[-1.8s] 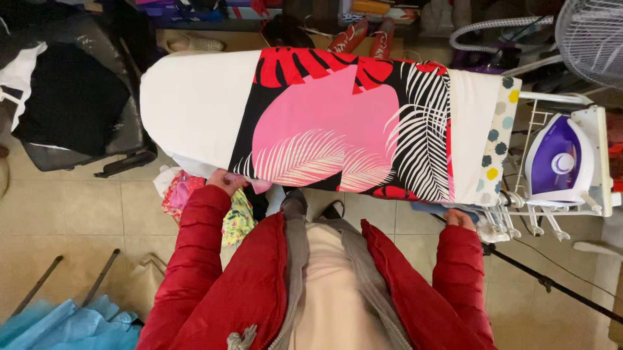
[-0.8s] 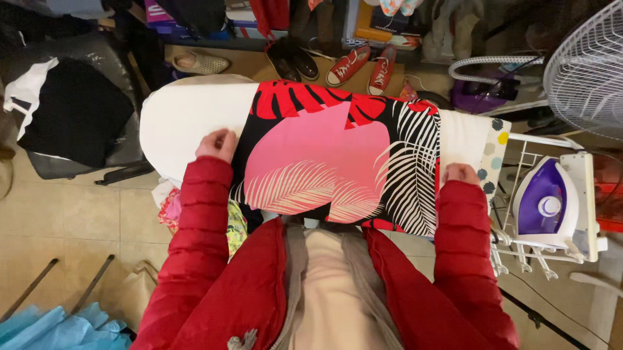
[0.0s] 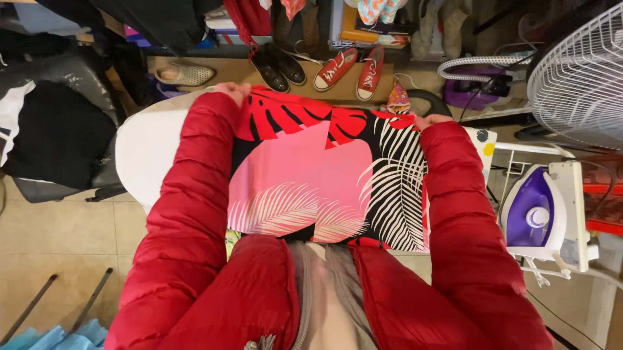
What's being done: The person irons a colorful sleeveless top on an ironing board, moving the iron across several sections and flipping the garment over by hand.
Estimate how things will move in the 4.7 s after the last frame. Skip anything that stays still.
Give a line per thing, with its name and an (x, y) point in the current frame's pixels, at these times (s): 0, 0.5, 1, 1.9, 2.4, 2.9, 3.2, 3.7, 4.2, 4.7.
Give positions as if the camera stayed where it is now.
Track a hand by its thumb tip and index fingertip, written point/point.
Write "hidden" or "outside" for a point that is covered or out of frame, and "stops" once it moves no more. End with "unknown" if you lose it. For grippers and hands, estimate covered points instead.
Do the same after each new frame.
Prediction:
purple and white iron: (534, 212) (534, 212) (534, 212) (534, 212) (534, 212) (534, 212) (534, 216) (542, 224) (523, 321) (406, 270)
left hand: (248, 88)/(241, 95) (268, 92)/(254, 92) (263, 84)/(254, 89) (215, 217)/(202, 215) (200, 218)/(199, 218) (210, 217)/(202, 219) (210, 219)/(208, 220) (209, 221)/(208, 225) (210, 219)/(208, 223) (214, 213)/(211, 215)
right hand: (416, 116)/(421, 122) (416, 113)/(424, 114) (431, 130)/(439, 122) (421, 246)/(430, 241) (425, 242)/(433, 237) (531, 245)/(529, 244) (544, 222)/(565, 216) (550, 238)/(578, 227) (525, 346)/(531, 324) (416, 277)/(420, 251)

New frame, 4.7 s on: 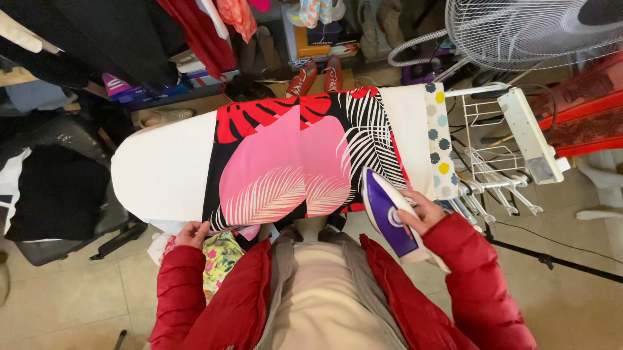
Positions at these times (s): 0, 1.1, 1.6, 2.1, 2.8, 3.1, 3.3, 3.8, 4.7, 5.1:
purple and white iron: (391, 214) (380, 167) (362, 171) (358, 173) (344, 187) (344, 179) (335, 191) (318, 190) (290, 192) (285, 174)
left hand: (209, 221)/(207, 225) (210, 219)/(206, 228) (208, 220)/(208, 227) (206, 219)/(207, 226) (204, 218)/(203, 223) (206, 218)/(206, 224) (208, 217)/(209, 222) (213, 218)/(211, 222) (217, 223)/(214, 230) (212, 148)/(207, 151)
right hand: (400, 213)/(397, 191) (384, 152)/(392, 139) (363, 158)/(367, 141) (356, 160)/(360, 143) (340, 180)/(337, 160) (344, 166)/(349, 146) (331, 184)/(329, 164) (316, 181)/(319, 163) (286, 184)/(291, 165) (281, 162)/(287, 143)

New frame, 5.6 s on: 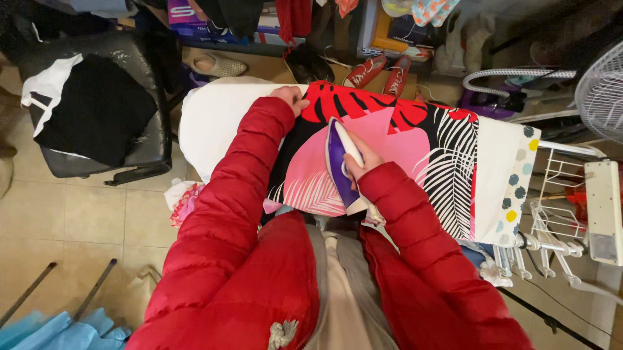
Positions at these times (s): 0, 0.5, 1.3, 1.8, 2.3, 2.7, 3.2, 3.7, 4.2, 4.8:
purple and white iron: (346, 163) (336, 150) (319, 174) (316, 175) (315, 172) (348, 136) (351, 130) (354, 129) (354, 129) (344, 144)
left hand: (309, 103)/(300, 105) (310, 98)/(300, 104) (308, 91)/(303, 95) (310, 91)/(305, 95) (307, 92)/(302, 95) (306, 91)/(302, 94) (310, 87)/(303, 91) (313, 79)/(307, 84) (311, 77)/(305, 85) (311, 77)/(304, 79)
right hand: (347, 155)/(349, 130) (333, 145)/(335, 117) (315, 177)/(298, 154) (310, 175)/(296, 152) (313, 176)/(300, 149) (347, 131)/(345, 104) (351, 123)/(350, 98) (356, 118)/(355, 94) (350, 120)/(351, 95) (343, 136)/(341, 110)

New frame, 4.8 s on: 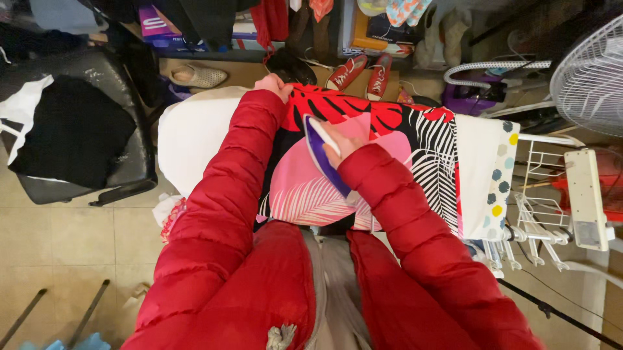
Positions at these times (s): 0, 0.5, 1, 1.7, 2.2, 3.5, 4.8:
purple and white iron: (328, 156) (329, 165) (326, 167) (312, 197) (308, 195) (312, 199) (303, 204)
left hand: (291, 88)/(284, 91) (295, 81)/(290, 84) (291, 78)/(286, 80) (259, 181)/(253, 187) (249, 202)/(248, 205) (249, 199)/(246, 203) (272, 136)/(266, 139)
right hand: (326, 148)/(322, 122) (325, 157)/(323, 131) (319, 165)/(310, 139) (310, 202)/(287, 181) (305, 197)/(286, 175) (308, 193)/(289, 173) (293, 202)/(276, 180)

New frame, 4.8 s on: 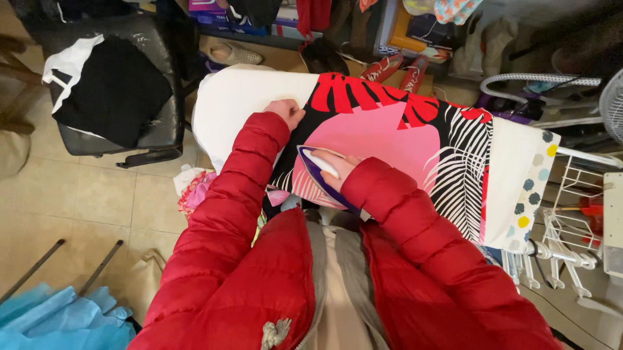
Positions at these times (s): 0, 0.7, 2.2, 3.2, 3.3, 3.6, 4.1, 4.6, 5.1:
pink, black and red leaf-print top: (387, 156) (388, 154) (389, 154) (390, 153) (389, 153) (393, 151) (396, 151) stops
purple and white iron: (329, 176) (341, 155) (336, 166) (332, 170) (330, 171) (331, 169) (357, 138) (350, 141) (360, 124)
left hand: (303, 112)/(297, 115) (303, 112)/(298, 117) (303, 112)/(297, 115) (304, 112)/(298, 116) (305, 111)/(298, 115) (327, 94)/(309, 98) (332, 71)/(324, 76) (329, 66)/(317, 73) (328, 64)/(322, 70)
right hand: (320, 173)/(305, 149) (338, 147)/(333, 120) (330, 160)/(322, 134) (328, 164)/(319, 139) (324, 167)/(314, 145) (326, 164)/(315, 141) (352, 124)/(355, 100) (349, 129)/(344, 106) (358, 110)/(358, 90)

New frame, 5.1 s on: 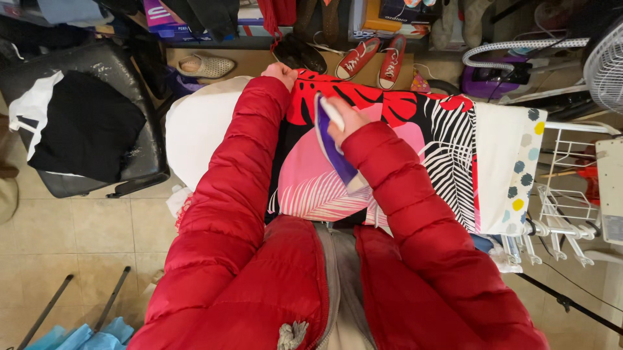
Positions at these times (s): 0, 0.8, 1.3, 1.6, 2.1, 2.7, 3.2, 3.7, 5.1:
pink, black and red leaf-print top: (376, 157) (380, 153) (378, 159) (378, 159) (377, 163) (382, 169) (380, 166) (382, 169) (400, 158)
purple and white iron: (336, 137) (347, 133) (334, 173) (357, 185) (403, 210) (437, 160) (447, 153) (453, 151) (444, 179)
left hand: (295, 72)/(291, 80) (302, 78)/(303, 68) (290, 58)/(285, 59) (274, 120)/(263, 126) (267, 199)/(254, 198) (260, 198)/(251, 200) (256, 199)/(248, 203) (257, 205)/(250, 205) (471, 110)/(471, 119)
right hand: (332, 124)/(329, 101) (345, 118)/(351, 94) (333, 171)/(320, 144) (357, 183)/(345, 154) (398, 206)/(385, 181) (437, 138)/(438, 116) (452, 130)/(453, 109) (461, 126)/(464, 106) (434, 180)/(441, 151)

